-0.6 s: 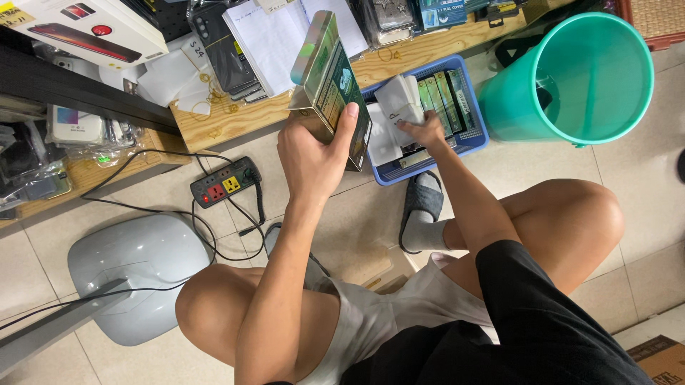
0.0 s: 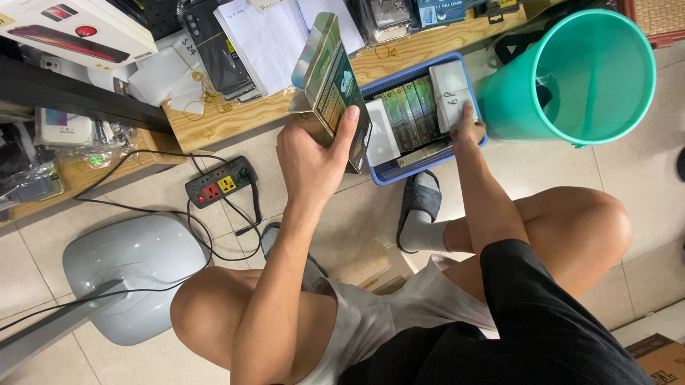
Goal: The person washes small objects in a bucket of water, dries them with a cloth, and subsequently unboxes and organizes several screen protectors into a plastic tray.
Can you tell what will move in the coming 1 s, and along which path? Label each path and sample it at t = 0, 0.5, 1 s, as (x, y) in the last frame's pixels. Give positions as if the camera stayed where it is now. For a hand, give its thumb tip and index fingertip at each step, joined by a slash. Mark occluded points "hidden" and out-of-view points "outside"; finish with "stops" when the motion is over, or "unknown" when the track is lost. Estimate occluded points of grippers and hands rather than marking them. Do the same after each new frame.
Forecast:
left hand: (360, 111)/(337, 149) (364, 112)/(336, 159) (349, 109)/(333, 130)
right hand: (466, 97)/(474, 115) (464, 104)/(479, 109) (386, 85)/(382, 72)

